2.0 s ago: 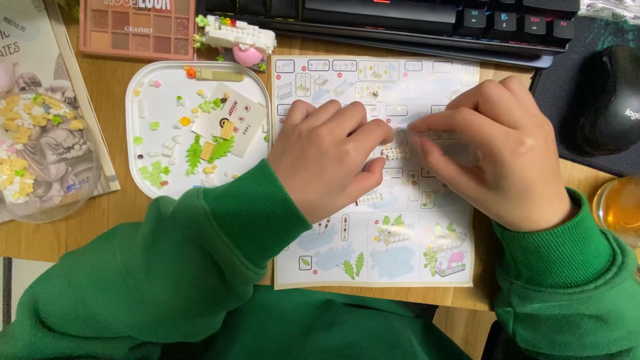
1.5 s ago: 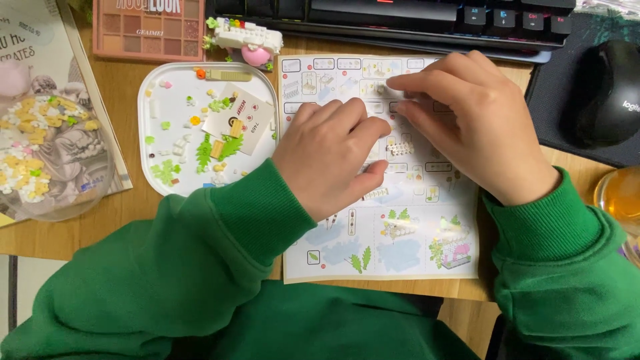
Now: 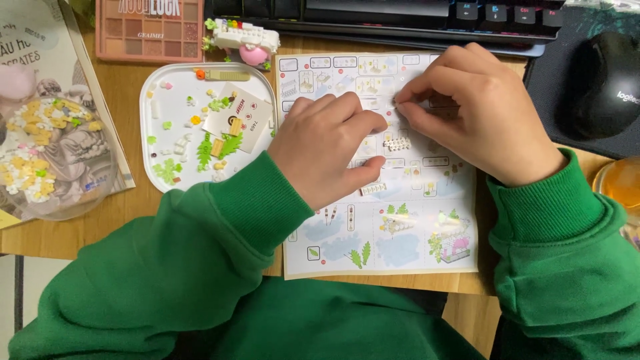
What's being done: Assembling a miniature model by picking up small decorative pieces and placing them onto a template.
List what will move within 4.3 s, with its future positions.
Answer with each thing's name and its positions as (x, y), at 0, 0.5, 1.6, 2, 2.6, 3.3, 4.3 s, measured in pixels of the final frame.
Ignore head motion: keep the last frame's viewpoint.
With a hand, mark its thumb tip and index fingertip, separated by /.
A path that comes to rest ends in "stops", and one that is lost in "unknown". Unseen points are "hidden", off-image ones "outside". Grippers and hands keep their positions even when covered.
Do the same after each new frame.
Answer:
left hand: (378, 158)/(378, 132) (378, 160)/(378, 132) (376, 144)/(376, 132) (378, 147)/(378, 132) stops
right hand: (402, 103)/(403, 99) (391, 165)/(392, 156) (430, 132)/(429, 117) (423, 137)/(421, 123) (420, 141)/(417, 124) stops

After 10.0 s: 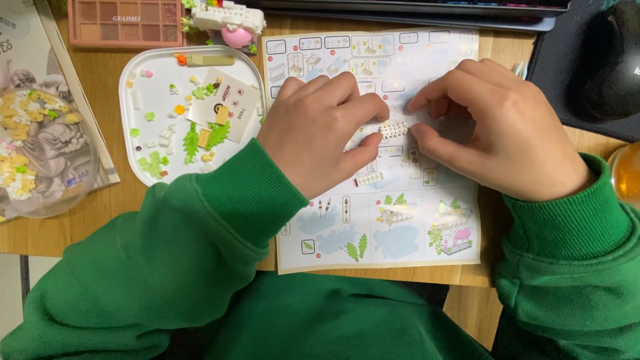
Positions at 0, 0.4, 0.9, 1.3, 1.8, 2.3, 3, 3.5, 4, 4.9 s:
narrow white brick strip with brown end: (369, 179) (369, 179) (369, 179) (369, 179) (369, 179) (369, 179) (369, 179) (369, 179) (366, 181) (424, 85)
left hand: (377, 134)/(377, 123) (377, 133)/(377, 123) (376, 132)/(376, 123) (376, 134)/(378, 122) (377, 134)/(377, 122) (376, 132)/(376, 123) (375, 126)/(377, 121) (375, 125)/(377, 123) (364, 125)/(372, 122) (364, 128)/(375, 122)
right hand: (420, 127)/(416, 110) (419, 122)/(415, 108) (417, 122)/(415, 108) (417, 119)/(410, 108) (418, 125)/(405, 118) (419, 122)/(415, 115) (418, 123)/(414, 114) (419, 125)/(415, 114) (383, 199)/(381, 180) (433, 80)/(443, 78)

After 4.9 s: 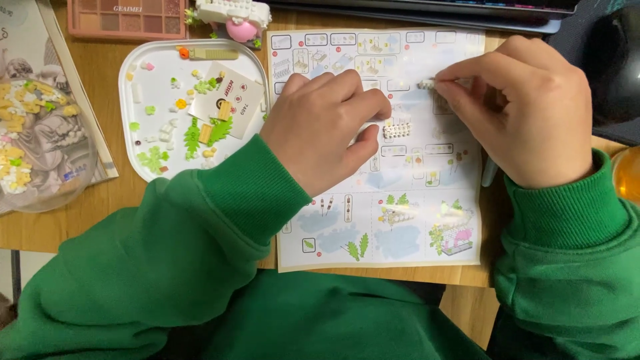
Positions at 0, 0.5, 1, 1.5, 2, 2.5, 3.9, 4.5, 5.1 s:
narrow white brick strip with brown end: (428, 84) (430, 77) (429, 83) (400, 128) (397, 128) (396, 128) hidden hidden hidden
left hand: (367, 125)/(378, 120) (384, 150)/(377, 120) (385, 149)/(378, 120) (386, 152)/(377, 119) (386, 149)/(377, 118) (383, 131)/(378, 126) (381, 127)/(370, 127) (386, 135)/(387, 113) (399, 135)/(401, 123)
right hand: (438, 79)/(448, 78) (445, 83)/(450, 76) (443, 85)/(448, 78) (409, 132)/(411, 116) (405, 133)/(409, 117) (404, 129)/(406, 119) (423, 118)/(419, 100) (404, 138)/(418, 119) (413, 146)/(424, 124)

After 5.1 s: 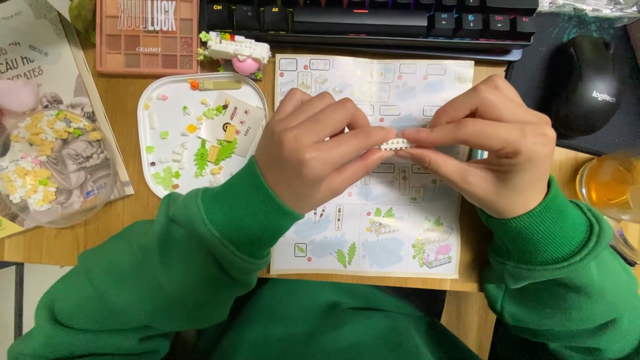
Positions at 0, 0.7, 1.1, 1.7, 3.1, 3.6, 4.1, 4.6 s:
white studded brick assembly: (394, 145) (397, 138) (396, 139) (397, 155) (402, 139) (402, 105) (403, 110) (392, 109)
left hand: (388, 142)/(390, 131) (373, 121)/(395, 117) (389, 137)/(390, 124) (400, 181)/(413, 122) (384, 138)/(383, 129) unknown
right hand: (402, 152)/(412, 132) (401, 150)/(408, 123) (399, 146)/(403, 131) (404, 157)/(388, 154) (393, 148)/(402, 126) (403, 115)/(404, 94) (400, 118)/(401, 99) (404, 116)/(405, 107)

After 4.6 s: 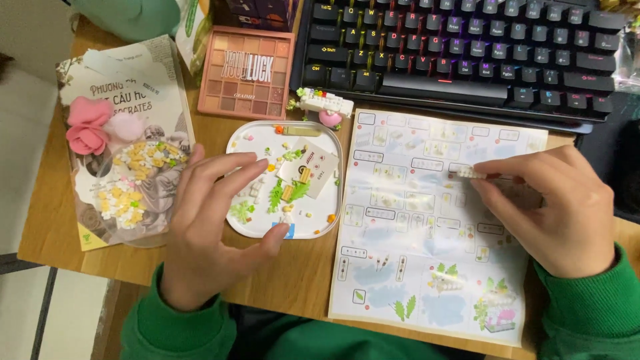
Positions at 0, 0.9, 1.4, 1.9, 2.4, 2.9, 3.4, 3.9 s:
white studded brick assembly: (466, 172) (489, 155) stops
clear round dish of yellow and white pieces: (143, 193) (143, 193) (143, 193) (149, 199) (150, 193) (409, 275) (453, 251) (453, 244)
left hand: (286, 220)/(260, 168) (254, 245)/(246, 240) (252, 269)/(249, 275) (166, 239)/(156, 246) (183, 243)/(173, 247) (408, 333)/(395, 336) (427, 301)/(441, 301) (305, 253)/(256, 201)
right hand: (479, 181)/(482, 173) (478, 224)/(485, 197) (343, 284)/(318, 249) (345, 269)/(329, 253) (409, 310)/(395, 286) (503, 303)/(496, 281) (495, 241)/(492, 226) (509, 228)/(507, 216)

